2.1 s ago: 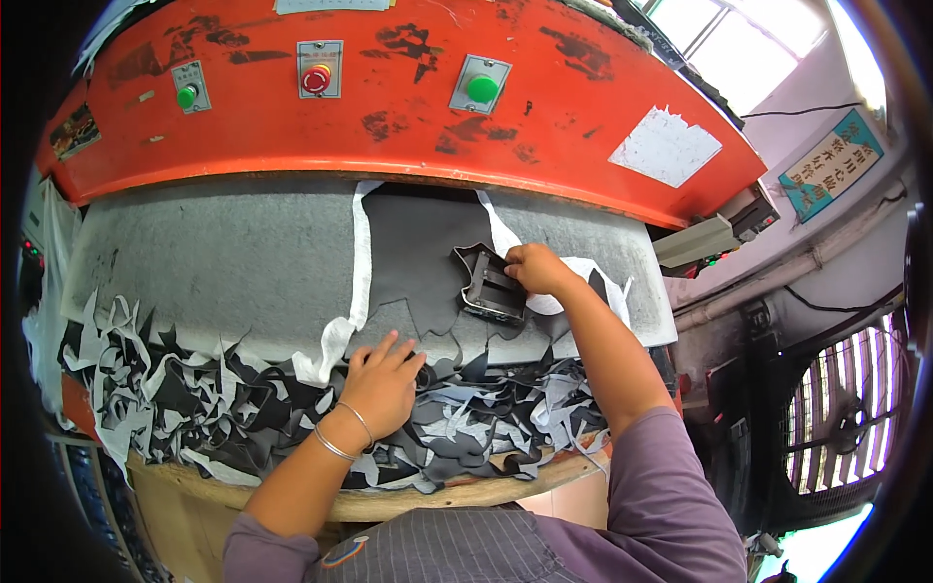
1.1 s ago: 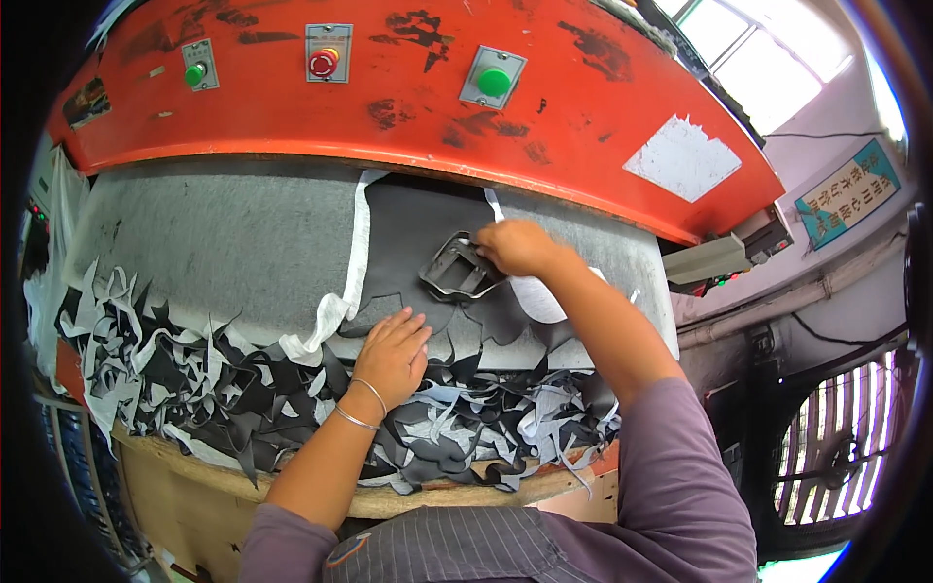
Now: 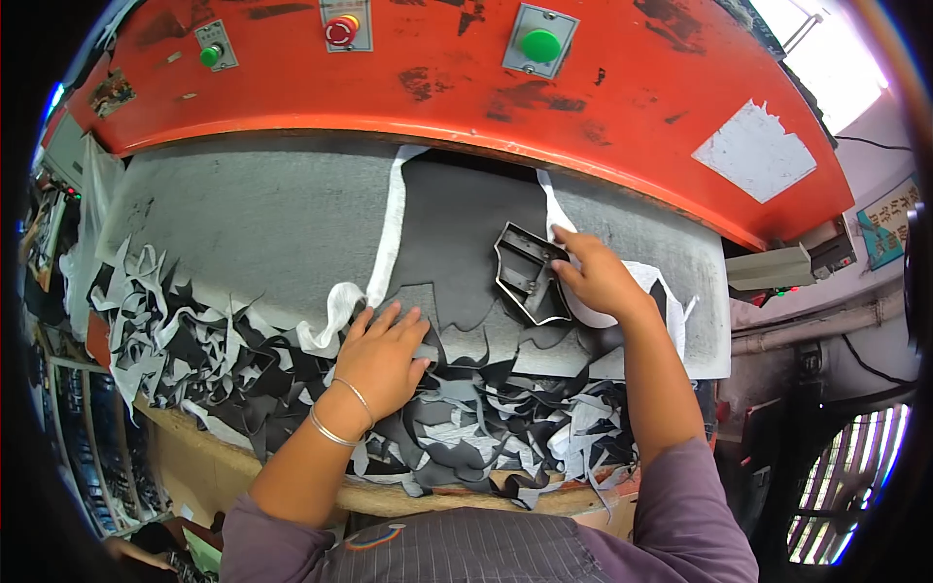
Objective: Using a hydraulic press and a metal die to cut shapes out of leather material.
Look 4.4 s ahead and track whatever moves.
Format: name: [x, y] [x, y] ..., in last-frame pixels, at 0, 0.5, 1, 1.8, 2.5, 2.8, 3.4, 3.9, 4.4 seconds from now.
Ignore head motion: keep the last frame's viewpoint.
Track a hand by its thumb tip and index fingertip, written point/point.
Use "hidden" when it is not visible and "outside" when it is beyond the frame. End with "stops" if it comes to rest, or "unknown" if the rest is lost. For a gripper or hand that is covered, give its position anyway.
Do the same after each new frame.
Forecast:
metal cutting die: [531, 274] [450, 235] [428, 246] [502, 268] [510, 252] [495, 262] [453, 279] [450, 264] [455, 276]
left hand: [423, 357]/[422, 327] [392, 315]/[390, 283] [385, 307]/[372, 260] [444, 352]/[439, 324] [478, 298]/[462, 233] [452, 318]/[436, 264] [389, 314]/[386, 298] [379, 295]/[374, 267] [388, 301]/[385, 274]
right hand: [552, 271]/[558, 220] [488, 241]/[492, 245] [466, 252]/[479, 211] [528, 306]/[534, 294] [533, 221]/[526, 189] [505, 226]/[490, 221] [422, 264]/[411, 265] [478, 245]/[482, 238] [490, 318]/[505, 250]

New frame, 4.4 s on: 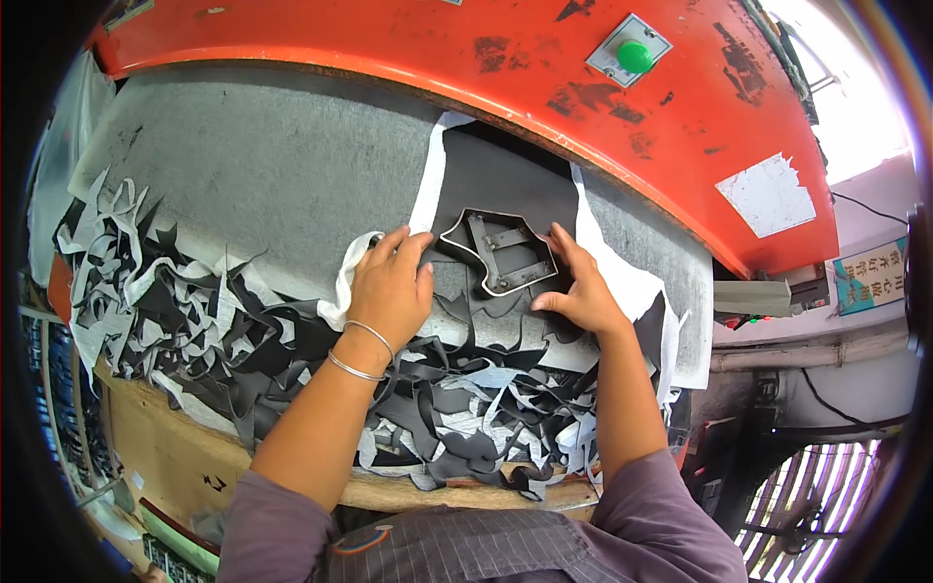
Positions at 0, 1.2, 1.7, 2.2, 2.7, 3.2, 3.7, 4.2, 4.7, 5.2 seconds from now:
metal cutting die: [499, 252] [499, 243] [497, 331] [491, 290] [487, 257] [483, 232] [619, 431] [579, 465] [478, 412] [488, 167]
sliding press table with grey cutting board: [401, 240] [399, 243] [329, 327] [358, 297] [380, 278] [398, 236] stops
cut leather piece, black with white back: hidden hidden hidden hidden hidden hidden hidden hidden [425, 398] [413, 415]
left hand: [424, 270]/[424, 239] [434, 277]/[431, 236] [67, 141]/[91, 123] [371, 531]/[360, 517] [403, 529]/[389, 518] [432, 202]/[443, 153] [519, 285]/[514, 247] [532, 448]/[537, 392] [417, 403]/[412, 403] [414, 271]/[404, 221]
right hand: [531, 300]/[549, 233] [529, 285]/[538, 223] [645, 290]/[685, 263] [460, 555]/[469, 507] [472, 541]/[472, 511] [471, 259]/[494, 194] [586, 451]/[598, 400] [553, 459]/[544, 414] [485, 420]/[450, 374] [498, 208]/[485, 204]

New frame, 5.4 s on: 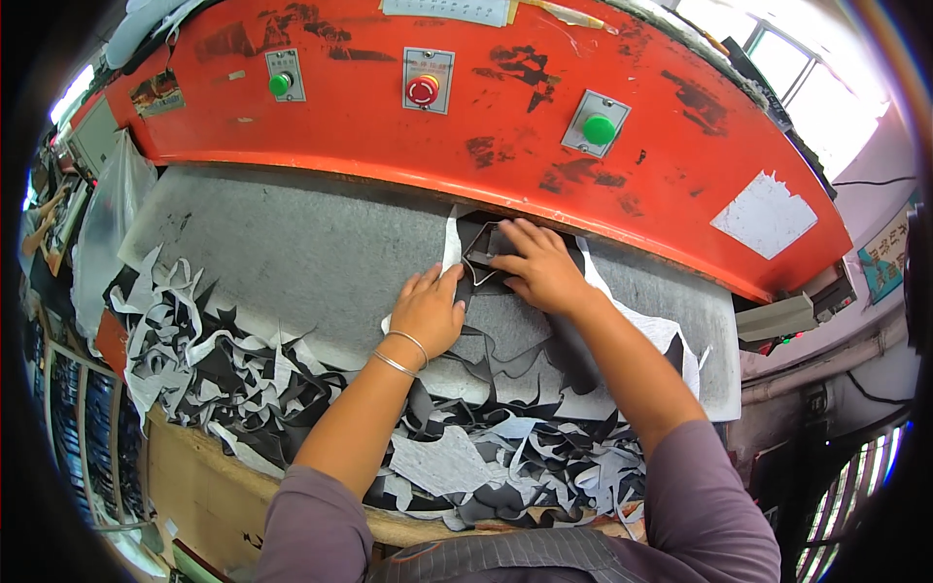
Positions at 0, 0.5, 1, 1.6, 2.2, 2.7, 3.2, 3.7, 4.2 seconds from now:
metal cutting die: [493, 254] [510, 242] [502, 247] [500, 244] hidden hidden [487, 291] [508, 251] [598, 392]
dark leather sheet with white edges: [532, 306] [530, 307] [527, 305] [536, 295] [547, 334] [547, 334] [547, 334] [539, 302] [565, 304]
sliding press table with grey cutting board: [430, 309] [430, 309] [430, 309] [430, 309] [430, 309] [416, 328] [434, 332] [470, 319] [470, 319]
left hand: [459, 305]/[459, 267] [439, 268]/[434, 264] [436, 275]/[450, 268] [436, 275]/[445, 267] [220, 131]/[228, 153] [402, 525]/[394, 520] [425, 522]/[408, 521] [468, 317]/[470, 300] [595, 424]/[567, 347]
right hand: [511, 283]/[499, 259] [521, 279]/[531, 254] [514, 285]/[525, 261] [513, 284]/[524, 259] [607, 202]/[631, 201] [465, 561]/[473, 532] [497, 524]/[498, 503] [517, 273]/[515, 268] [605, 401]/[609, 376]

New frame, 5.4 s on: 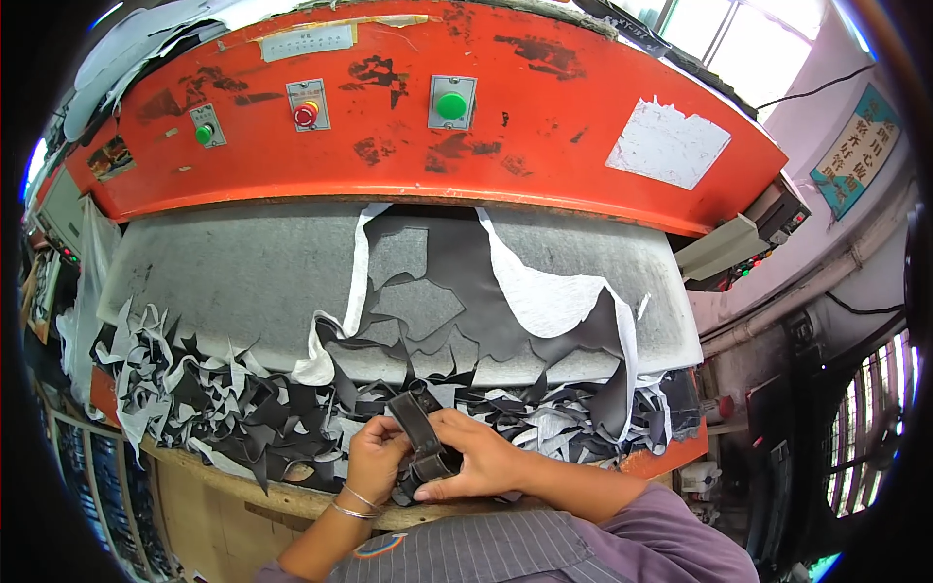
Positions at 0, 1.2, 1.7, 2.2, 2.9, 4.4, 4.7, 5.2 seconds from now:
metal cutting die: [420, 442] [471, 258] [468, 253] [464, 256] hidden [463, 259] [568, 357] [469, 414]
dark leather sheet with white edges: [464, 284] [464, 284] [464, 284] [464, 284] [464, 284] [447, 271] [442, 302] [433, 309]
cut leather piece, black with white back: [399, 445] [346, 462] stops
cut leather piece, black with white back: hidden hidden hidden hidden hidden hidden [553, 363] [454, 416]
left hand: [409, 435]/[404, 427] [422, 287]/[422, 252] [425, 287]/[427, 254] [425, 287]/[424, 256] [131, 214]/[141, 230] [403, 291]/[391, 285] [384, 391]/[375, 383] [470, 432]/[452, 369]
right hand: [425, 497]/[414, 431] [470, 310]/[510, 258] [475, 308]/[508, 248] [475, 308]/[507, 245] [420, 208]/[466, 187] [459, 299]/[478, 253] [571, 387]/[551, 332] [493, 477]/[440, 399]

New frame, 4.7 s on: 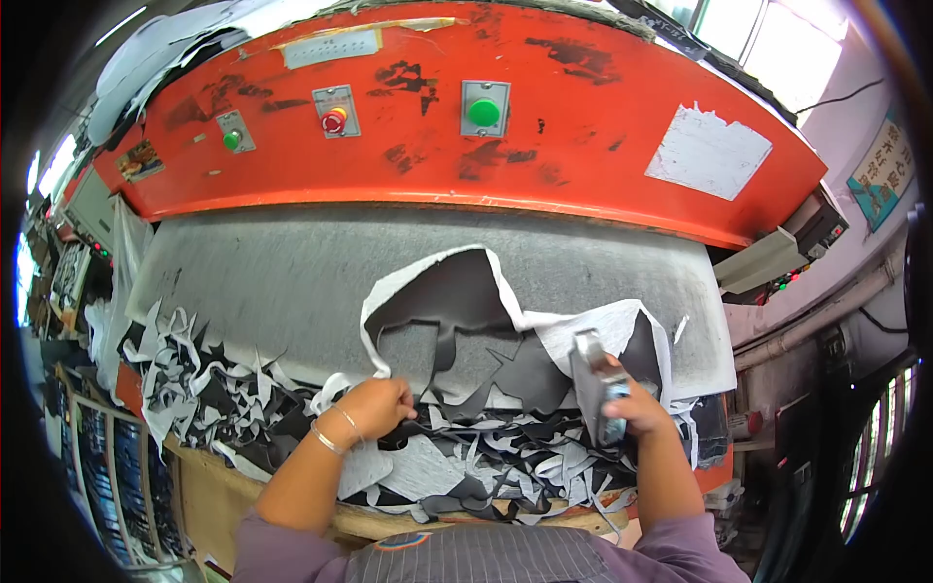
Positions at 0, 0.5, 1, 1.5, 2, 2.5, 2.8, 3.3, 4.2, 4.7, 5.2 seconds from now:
metal cutting die: [598, 386] [493, 442] [413, 347] [454, 288] [452, 283] [446, 286] [443, 289] [429, 307] [429, 307] [429, 307] [454, 296]
sliding press table with grey cutting board: [426, 321] [426, 321] [426, 321] [426, 321] [426, 321] [426, 321] [426, 321] [397, 327] [367, 361] [378, 324] [378, 324]
cut leather piece, black with white back: [583, 386] [479, 438] [412, 428] [404, 408] stops
left hand: [410, 408]/[402, 399] [491, 461]/[479, 395] [375, 450]/[367, 452] [384, 326]/[380, 304] [412, 320]/[405, 292] [411, 325]/[401, 282] [406, 326]/[396, 283] [390, 337]/[377, 296] [357, 559]/[353, 551] [363, 505]/[352, 502] [406, 360]/[396, 328]
right hand: [597, 417]/[583, 357] [509, 505]/[464, 426] [457, 384]/[404, 325] [484, 320]/[490, 264] [490, 298]/[494, 256] [475, 317]/[498, 255] [473, 315]/[493, 258] [485, 338]/[512, 294] [454, 574]/[449, 551] [463, 517]/[453, 480] [464, 315]/[467, 251]

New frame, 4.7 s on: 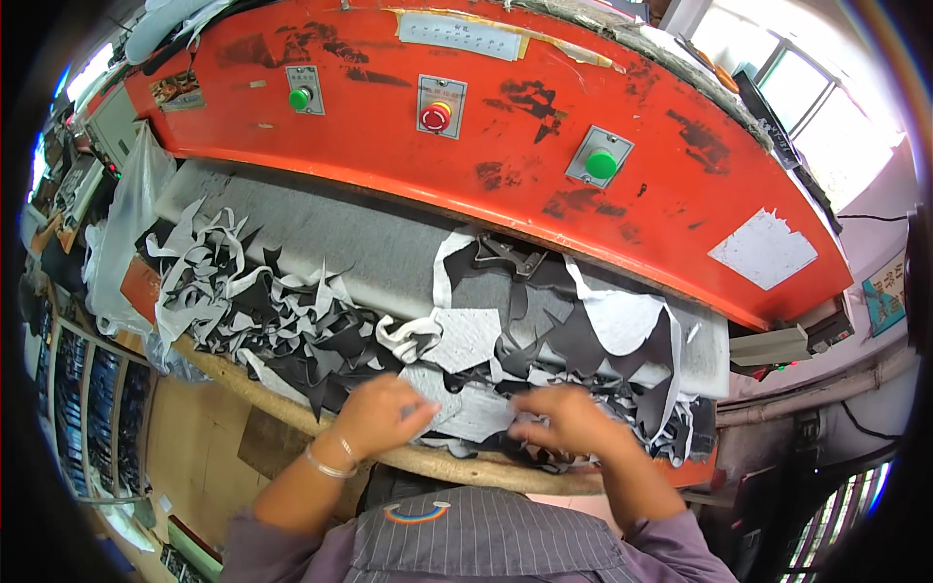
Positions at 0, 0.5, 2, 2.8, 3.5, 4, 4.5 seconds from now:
metal cutting die: [509, 255] [538, 247] hidden [679, 418] [697, 424] stops
cut leather piece, black with white back: [475, 412] [475, 412] [475, 412] [475, 412] [475, 412] [470, 409] [483, 436]
cut leather piece, black with white back: [429, 394] [429, 394] [429, 394] [444, 405] [461, 418] [473, 411] [489, 438]
cut leather piece, black with white back: [464, 338] [464, 338] [464, 338] [464, 338] [476, 272] [564, 277] [486, 426]
cut leather piece, black with white back: hidden hidden [389, 442] [426, 396] [464, 417] [476, 409] [496, 437]
left hand: [436, 410]/[421, 409] [479, 295]/[475, 266] [391, 454]/[391, 445] [420, 402]/[405, 385] [448, 428]/[441, 410] [463, 424]/[456, 403] [490, 446]/[493, 440]
right hand: [521, 431]/[518, 395] [543, 264]/[554, 215] [687, 345]/[700, 324] [676, 397]/[688, 386] [494, 299]/[489, 294] [583, 296]/[575, 280] [529, 435]/[520, 418]

